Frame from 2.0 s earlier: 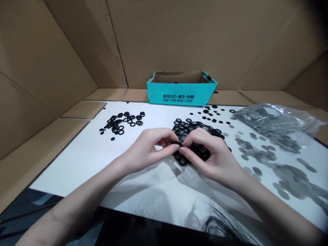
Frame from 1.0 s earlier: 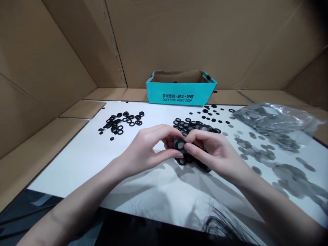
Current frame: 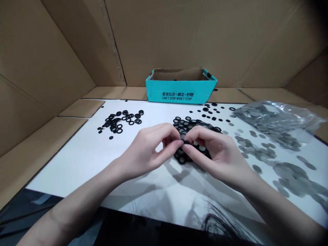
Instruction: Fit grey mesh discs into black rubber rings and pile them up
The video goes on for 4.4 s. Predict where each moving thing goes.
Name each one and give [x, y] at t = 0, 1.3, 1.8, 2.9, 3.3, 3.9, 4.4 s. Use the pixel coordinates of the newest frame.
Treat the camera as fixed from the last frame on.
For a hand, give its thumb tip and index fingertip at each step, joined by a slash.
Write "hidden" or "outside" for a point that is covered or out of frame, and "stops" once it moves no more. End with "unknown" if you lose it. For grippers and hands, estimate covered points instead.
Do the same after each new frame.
black rubber ring with mesh disc: [186, 142] [182, 144] [182, 142] [184, 147] [182, 149] [185, 143] [185, 147]
left hand: [180, 142]/[177, 148] [178, 145]/[178, 149] [174, 138]/[178, 145] [183, 147]/[191, 141] [183, 147]/[188, 145] [180, 147]/[178, 149] [178, 150]/[178, 155]
right hand: [183, 145]/[188, 150] [189, 144]/[190, 149] [188, 142]/[186, 148] [180, 149]/[181, 150] [178, 152]/[182, 157] [183, 145]/[186, 146] [187, 149]/[188, 155]

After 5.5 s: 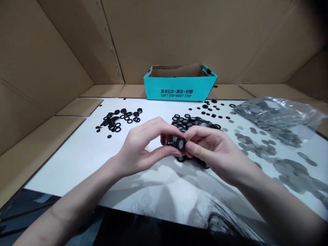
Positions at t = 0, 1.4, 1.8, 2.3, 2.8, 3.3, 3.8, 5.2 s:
black rubber ring with mesh disc: [180, 144] [179, 147] [181, 145] [182, 140] [180, 141] [179, 144] [180, 149] [180, 152]
left hand: [183, 154]/[184, 141] [188, 160]/[183, 145] [186, 154]/[182, 142] [175, 140]/[175, 142] [176, 140]/[176, 142] [173, 141]/[175, 145] [184, 158]/[183, 155] [187, 163]/[180, 153]
right hand: [181, 143]/[183, 145] [173, 148]/[176, 153] [177, 146]/[176, 149] [183, 142]/[183, 145] [185, 143]/[185, 147] [186, 144]/[182, 150] [183, 147]/[180, 156] [185, 149]/[182, 157]

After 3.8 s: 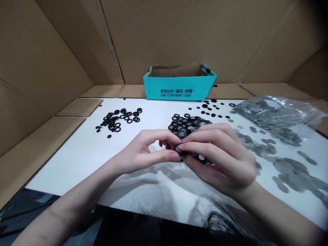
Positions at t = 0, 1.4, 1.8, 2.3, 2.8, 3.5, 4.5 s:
left hand: [183, 157]/[182, 155] [186, 163]/[179, 153] [188, 163]/[175, 156] [186, 155]/[180, 157] [187, 152]/[174, 151] [181, 151]/[185, 144] [176, 149]/[182, 148]
right hand: [182, 147]/[179, 155] [184, 148]/[181, 156] [184, 151]/[182, 158] [184, 149]/[180, 156] [183, 145]/[179, 152] [176, 151]/[181, 156] [175, 151]/[183, 159]

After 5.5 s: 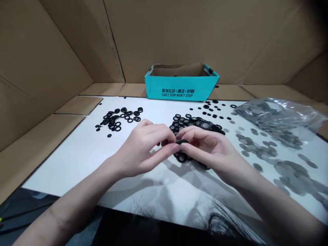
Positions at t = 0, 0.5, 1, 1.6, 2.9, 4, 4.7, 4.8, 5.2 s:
black rubber ring with mesh disc: [181, 142] [181, 148] [193, 130] hidden hidden hidden hidden hidden hidden
black rubber ring: hidden hidden hidden hidden [112, 112] [175, 131] [177, 136] stops
grey mesh disc: hidden hidden hidden hidden [268, 146] [178, 130] [181, 134] [183, 133] [179, 134]
left hand: [179, 146]/[173, 148] [171, 145]/[169, 155] [163, 128]/[160, 135] [130, 111]/[127, 114] [117, 113]/[119, 110] [178, 141]/[181, 118] [177, 137]/[177, 139] [178, 135]/[177, 139] [176, 136]/[174, 140]
right hand: [179, 145]/[186, 150] [180, 151]/[180, 154] [193, 131]/[192, 131] [214, 118]/[211, 121] [270, 146]/[273, 148] [182, 127]/[177, 129] [184, 136]/[178, 133] [181, 136]/[180, 134] [182, 138]/[189, 147]

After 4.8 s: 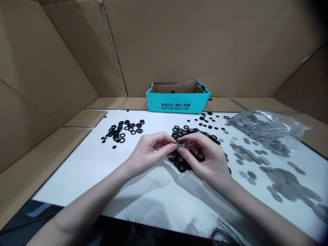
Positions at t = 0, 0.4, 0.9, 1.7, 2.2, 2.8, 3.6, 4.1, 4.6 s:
black rubber ring: [178, 147] [177, 148] [176, 150] [176, 150] [178, 151] [179, 150] [178, 152] [181, 152] [181, 154]
grey mesh disc: [182, 145] [179, 146] [177, 149] [177, 149] [178, 150] [179, 149] [178, 151] [181, 152] [181, 154]
left hand: [177, 147]/[177, 150] [176, 148]/[174, 151] [175, 153]/[173, 155] [176, 153]/[174, 155] [177, 154]/[174, 156] [179, 152]/[178, 155] [176, 156]/[175, 159] [184, 161]/[183, 150] [183, 158]/[185, 155]
right hand: [181, 148]/[180, 146] [181, 149]/[188, 157] [179, 151]/[183, 156] [181, 151]/[184, 157] [184, 150]/[188, 160] [183, 150]/[189, 159] [182, 152]/[187, 160] [180, 149]/[186, 157] [181, 154]/[180, 159]

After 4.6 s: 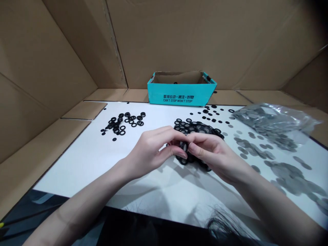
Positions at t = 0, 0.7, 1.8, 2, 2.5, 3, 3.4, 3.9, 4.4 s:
black rubber ring: [184, 146] [184, 149] [203, 130] [207, 129] hidden hidden hidden hidden hidden
grey mesh disc: [184, 146] [184, 149] [203, 130] [207, 129] hidden hidden hidden hidden hidden
black rubber ring: hidden hidden hidden hidden [117, 123] [116, 120] [118, 112] [177, 133] [179, 138]
grey mesh disc: hidden hidden hidden hidden hidden [263, 152] [262, 138] [190, 138] [184, 137]
left hand: [186, 150]/[189, 147] [181, 147]/[191, 150] [124, 121]/[121, 121] [120, 123]/[118, 121] [118, 125]/[115, 125] [116, 119]/[115, 119] [119, 116]/[120, 114] [179, 136]/[176, 138] [183, 142]/[180, 142]
right hand: [185, 146]/[183, 151] [178, 150]/[184, 157] [206, 131]/[204, 131] [213, 130]/[209, 129] [256, 150]/[258, 149] [268, 153]/[266, 154] [265, 143]/[262, 143] [193, 136]/[195, 140] [186, 136]/[185, 141]

